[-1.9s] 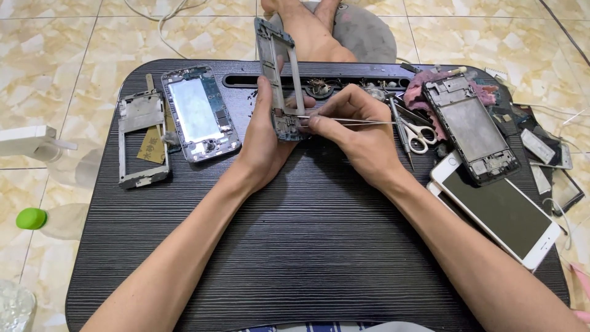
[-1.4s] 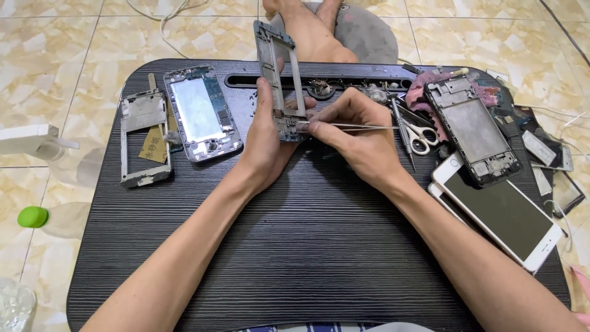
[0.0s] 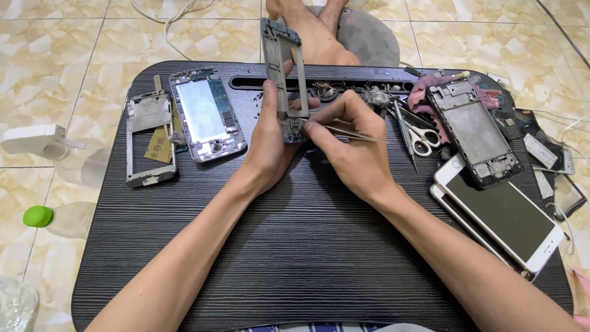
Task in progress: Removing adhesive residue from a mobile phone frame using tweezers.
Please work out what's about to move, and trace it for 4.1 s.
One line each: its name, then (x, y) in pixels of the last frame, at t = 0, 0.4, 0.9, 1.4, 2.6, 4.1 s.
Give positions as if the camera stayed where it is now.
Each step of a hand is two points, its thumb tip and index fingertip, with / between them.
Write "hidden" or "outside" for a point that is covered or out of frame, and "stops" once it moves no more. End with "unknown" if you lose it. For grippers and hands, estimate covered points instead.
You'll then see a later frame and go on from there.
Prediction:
gray phone midframe: (285, 81) (282, 82) (280, 82) (275, 85) (266, 95) (269, 94)
metal tweezers: (343, 132) (347, 135) (342, 141) (340, 146) (341, 147) (348, 142)
left hand: (262, 83)/(286, 63) (256, 82)/(284, 65) (253, 84)/(283, 66) (248, 89)/(278, 71) (251, 97)/(283, 105) (253, 95)/(285, 105)

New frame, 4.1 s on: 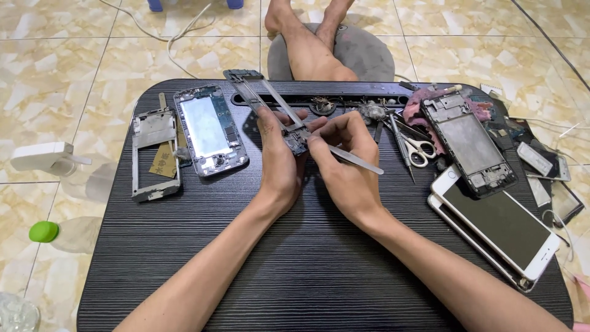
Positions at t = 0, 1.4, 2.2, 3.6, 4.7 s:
gray phone midframe: (270, 111) (265, 105) (268, 107) (281, 101) (272, 102)
metal tweezers: (347, 155) (346, 158) (346, 158) (247, 174) (338, 145)
left hand: (255, 112)/(286, 120) (257, 110)/(282, 117) (252, 111)/(283, 120) (272, 118)/(283, 104) (270, 113)/(259, 95)
right hand: (313, 136)/(318, 135) (313, 139)/(316, 149) (312, 136)/(316, 150) (221, 168)/(227, 168) (312, 140)/(320, 142)

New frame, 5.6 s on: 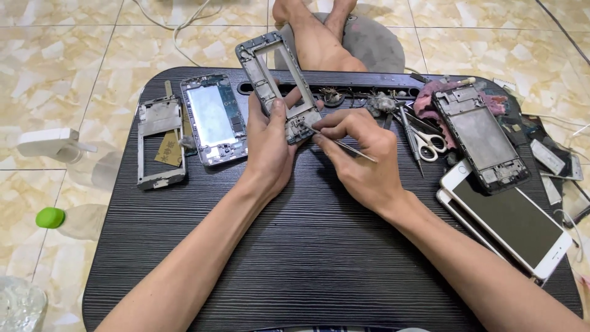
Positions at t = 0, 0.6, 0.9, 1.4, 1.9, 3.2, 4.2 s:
metal tweezers: (343, 145) (353, 138) (355, 139) (348, 136) (338, 149) (342, 141) (352, 132)
left hand: (278, 101)/(274, 81) (286, 98)/(282, 79) (307, 123)/(278, 83) (299, 119)/(274, 82) (298, 116)/(273, 85) (299, 116)/(283, 90) (303, 117)/(287, 91)
right hand: (316, 133)/(324, 141) (325, 133)/(333, 137) (329, 129)/(336, 131) (323, 131)/(330, 132) (314, 139)/(321, 142) (320, 127)/(326, 133) (331, 118)/(337, 125)

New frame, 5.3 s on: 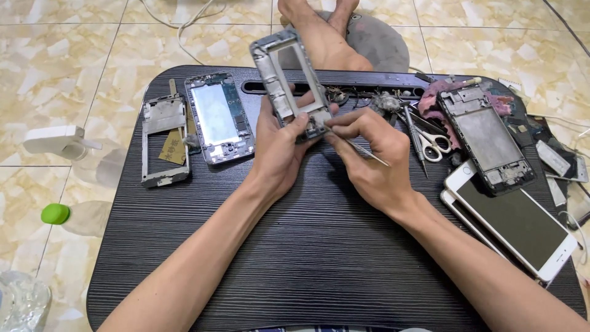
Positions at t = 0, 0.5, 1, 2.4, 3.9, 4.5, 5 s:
gray phone midframe: (291, 86) (294, 92) (286, 84) (286, 88) (284, 88) (302, 92) (310, 88)
metal tweezers: (355, 146) (352, 143) (355, 144) (359, 135) (264, 140) (372, 133) (384, 129)
left hand: (305, 117)/(289, 87) (310, 118)/(296, 90) (304, 114)/(289, 89) (311, 114)/(288, 90) (234, 134)/(242, 124) (319, 115)/(304, 89) (322, 105)/(313, 90)
right hand: (326, 132)/(333, 138) (328, 131)/(335, 136) (333, 131)/(340, 137) (333, 127)/(340, 128) (249, 138)/(246, 138) (372, 106)/(346, 113) (356, 115)/(357, 116)

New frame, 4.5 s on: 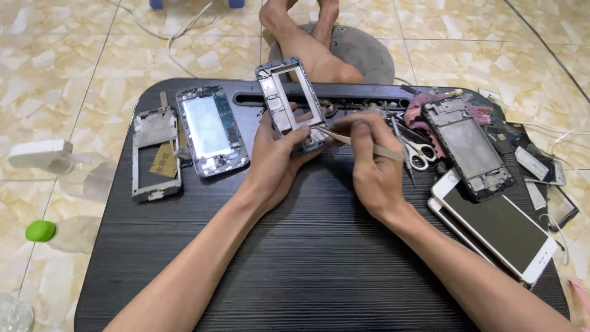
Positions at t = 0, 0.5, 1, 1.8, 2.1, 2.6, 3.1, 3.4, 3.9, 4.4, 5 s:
metal tweezers: (360, 144) (371, 140) (367, 144) stops
left hand: (309, 126)/(294, 102) (311, 117)/(302, 103) (297, 120)/(293, 108) (299, 121)/(299, 111) (299, 121)/(300, 112) (298, 121)/(299, 113) (296, 120)/(299, 112) (292, 116)/(298, 111) (286, 109)/(299, 114) (286, 110)/(298, 108) (285, 110)/(298, 107)
right hand: (358, 119)/(334, 125) (344, 126)/(344, 127) (339, 131)/(340, 126) (336, 134)/(336, 129) stops

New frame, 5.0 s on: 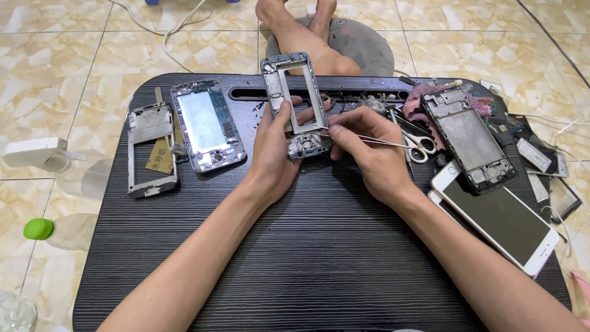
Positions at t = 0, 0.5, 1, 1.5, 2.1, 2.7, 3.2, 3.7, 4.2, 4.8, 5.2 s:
left hand: (283, 101)/(296, 98) (280, 103)/(294, 97) (277, 103)/(291, 96) (300, 108)/(293, 94) (304, 118)/(302, 105) stops

